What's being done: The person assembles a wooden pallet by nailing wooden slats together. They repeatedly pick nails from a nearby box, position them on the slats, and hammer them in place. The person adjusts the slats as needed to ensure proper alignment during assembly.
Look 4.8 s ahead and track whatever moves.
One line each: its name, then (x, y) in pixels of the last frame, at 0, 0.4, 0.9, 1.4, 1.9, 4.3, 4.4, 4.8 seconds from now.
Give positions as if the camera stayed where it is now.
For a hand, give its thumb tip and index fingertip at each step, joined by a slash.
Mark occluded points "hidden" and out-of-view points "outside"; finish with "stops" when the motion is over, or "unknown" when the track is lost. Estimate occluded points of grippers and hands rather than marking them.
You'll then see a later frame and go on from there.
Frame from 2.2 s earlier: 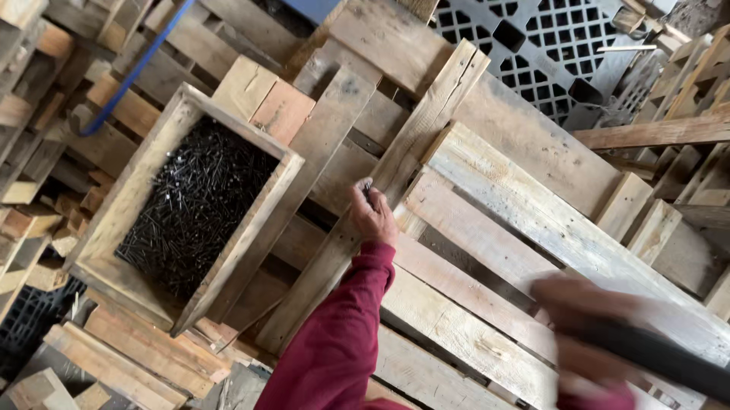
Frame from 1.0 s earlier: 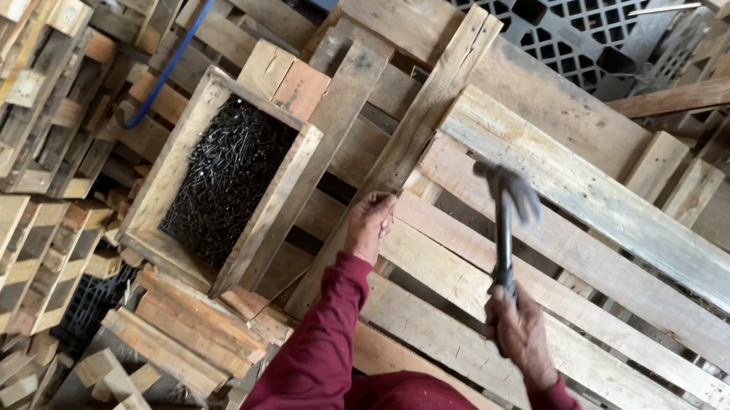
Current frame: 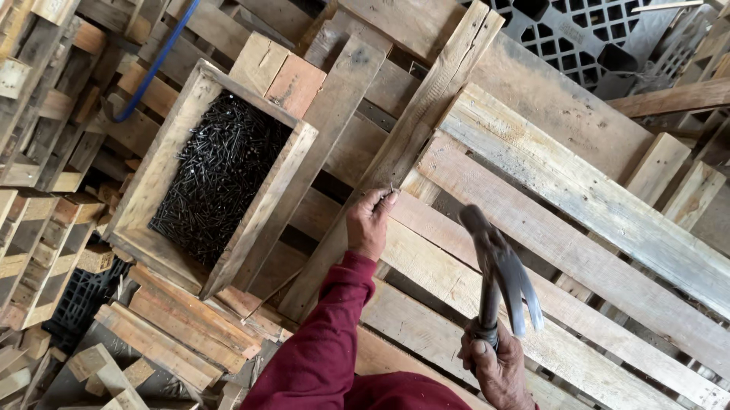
claw hammer with black grip: (489, 298) (476, 277) (510, 266) (479, 278) (468, 310) (659, 320) (454, 247) (483, 294)
small bunch of dark nails: (384, 197) (387, 209) (369, 201) (377, 212) (392, 200) (361, 194) (360, 198) (404, 203)
left hand: (394, 196)/(395, 192) (397, 201)/(398, 194) (379, 195)/(380, 189) (388, 208)/(385, 203) (396, 204)/(398, 196) (369, 180)/(363, 175) (370, 176)/(366, 178) (416, 199)/(413, 193)
right hand: (476, 335)/(468, 334) (473, 312)/(467, 316) (486, 309)/(477, 313) (473, 312)/(468, 321) (469, 333)/(466, 351) (533, 292)/(535, 264) (473, 281)/(478, 278) (469, 318)/(470, 318)

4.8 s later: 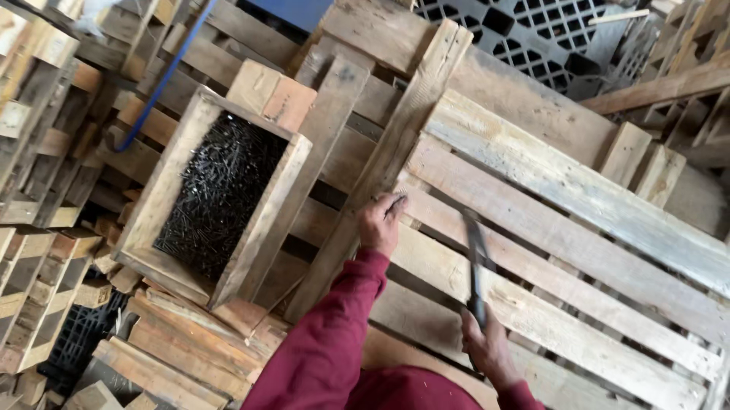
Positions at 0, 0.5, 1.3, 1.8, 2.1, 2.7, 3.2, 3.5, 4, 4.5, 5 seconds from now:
claw hammer with black grip: (476, 285) (452, 261) (666, 275) (652, 292) (509, 250) (476, 294) (460, 303) (441, 277) (419, 316) (423, 307) (579, 286)
small bunch of dark nails: (394, 205) (398, 201) (347, 192) (353, 189) (351, 187) (359, 227) (373, 222) (379, 226) (371, 229) (363, 231) (355, 234)
left hand: (404, 200)/(401, 195) (412, 204)/(411, 192) (342, 179)/(344, 181) (346, 170)/(351, 168) (348, 168)/(344, 157) (372, 216)/(374, 212) (387, 219)/(386, 214) (393, 223)/(391, 214) (355, 256)/(353, 252) (366, 241)/(361, 236) (369, 229)/(364, 223)
right hand: (465, 309)/(466, 310) (458, 293)/(456, 304) (537, 273)/(523, 272) (536, 281)/(544, 262) (505, 299)/(502, 312) (467, 329)/(461, 324) (450, 340)/(444, 335) (443, 316)/(449, 329) (424, 350)/(425, 351) (424, 344)/(428, 348) (509, 317)/(492, 316)

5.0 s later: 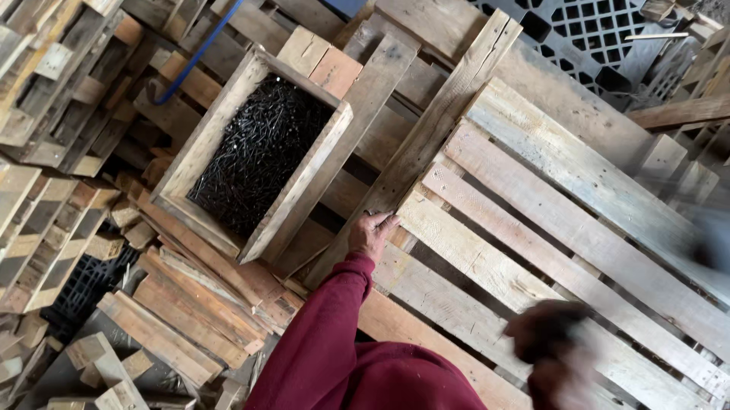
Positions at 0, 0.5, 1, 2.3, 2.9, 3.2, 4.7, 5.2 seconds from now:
claw hammer with black grip: (627, 290) (580, 229) (484, 229) (483, 293) (586, 284) (460, 276) (493, 246) (494, 216)
left hand: (401, 215)/(395, 209) (406, 208)/(380, 186) (394, 199)/(380, 203) (407, 210)/(406, 203) (383, 213)/(377, 198) (370, 221)/(363, 218) (255, 183)/(242, 177) (252, 190)/(239, 172)
right hand: (549, 315)/(526, 313) (561, 278)/(534, 289) (491, 285)/(486, 288) (480, 323)/(480, 326) (547, 295)/(529, 306) (481, 286)/(475, 307) (471, 261)/(482, 261) (386, 247)/(382, 235)

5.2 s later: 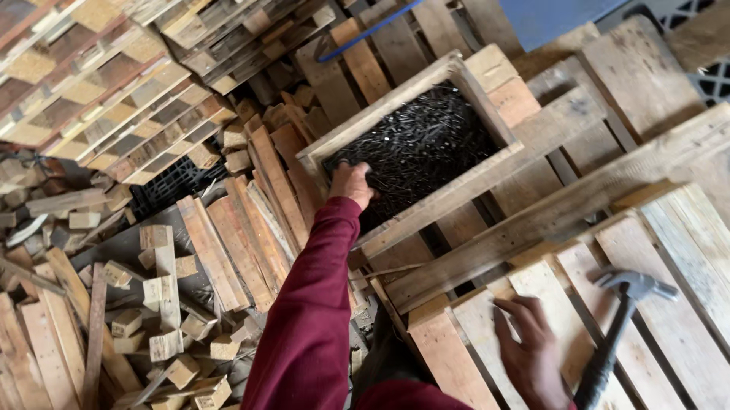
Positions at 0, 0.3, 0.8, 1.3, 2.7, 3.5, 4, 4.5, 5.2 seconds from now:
handful of dark nails: hidden hidden (368, 172) (369, 171) (372, 172) (428, 296) outside outside outside
left hand: (376, 189)/(371, 167) (366, 184)/(368, 169) (376, 173)/(371, 162) (359, 147)/(370, 141) (357, 147)/(373, 155) (419, 270)/(437, 268) (492, 380)/(514, 390) outside outside
right hand: (497, 316)/(499, 301) (387, 202)/(386, 183) (374, 182)/(377, 168) (377, 175)/(373, 167) (386, 164)/(384, 156) (445, 322)/(448, 315) outside outside outside

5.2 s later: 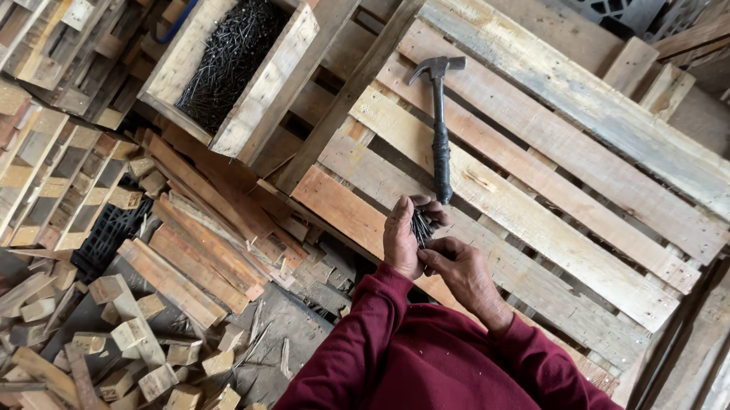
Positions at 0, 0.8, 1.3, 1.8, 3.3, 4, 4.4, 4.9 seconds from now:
claw hammer with black grip: (440, 129) (440, 129) (440, 129) (440, 129) (434, 171) (399, 214) (375, 186) (395, 222)
handful of dark nails: (421, 227) (399, 227) (418, 240) (408, 242) (322, 152) (336, 151) (334, 150) (318, 172)
left hand: (402, 199)/(424, 200) (375, 198)/(399, 177) (393, 199)/(419, 222) (409, 204)/(419, 218) (332, 140)/(337, 145) (351, 141)/(347, 137) (349, 139)/(345, 137) (334, 169)/(331, 165)
right hand: (425, 254)/(423, 251) (453, 258)/(448, 263) (446, 234)/(442, 237) (443, 226)/(439, 229) (419, 195)/(426, 202) (401, 228)/(402, 249) (376, 201)/(384, 220) (396, 240)/(401, 259)

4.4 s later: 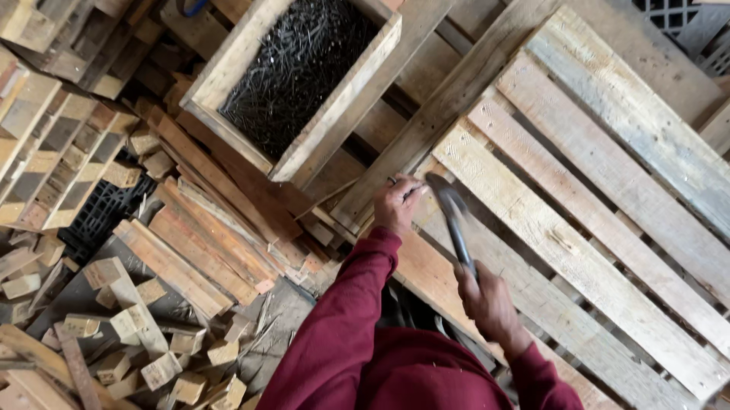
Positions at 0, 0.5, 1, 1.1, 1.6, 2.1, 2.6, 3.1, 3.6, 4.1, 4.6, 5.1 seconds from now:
claw hammer with black grip: (462, 248) (465, 275) (468, 269) (468, 276) (595, 305) (509, 256) (472, 244) (471, 235) (471, 261) (474, 271) (471, 267) (469, 253)
handful of dark nails: (408, 191) (379, 206) (383, 205) (383, 204) (384, 199) (381, 198) (372, 197) (356, 203) (385, 235) (385, 245) (382, 219) (393, 202)
left hand: (427, 181)/(424, 179) (399, 207)/(392, 198) (399, 201)/(393, 196) (401, 200)/(394, 195) (403, 194)/(395, 192) (404, 193)/(391, 196) (376, 180)/(375, 185) (342, 183)/(359, 178) (374, 212)/(377, 211) (380, 222)/(383, 226) (390, 205)/(394, 206) (409, 192)/(407, 187)
right hand: (462, 265)/(462, 281) (464, 294)/(462, 311) (463, 293)/(460, 306) (459, 292)/(459, 308) (513, 271)/(501, 267) (524, 268)/(510, 268) (472, 255)/(471, 265) (473, 247)/(472, 254) (473, 278)/(475, 294) (469, 284)/(473, 294) (477, 292)/(472, 300) (476, 282)/(472, 288)

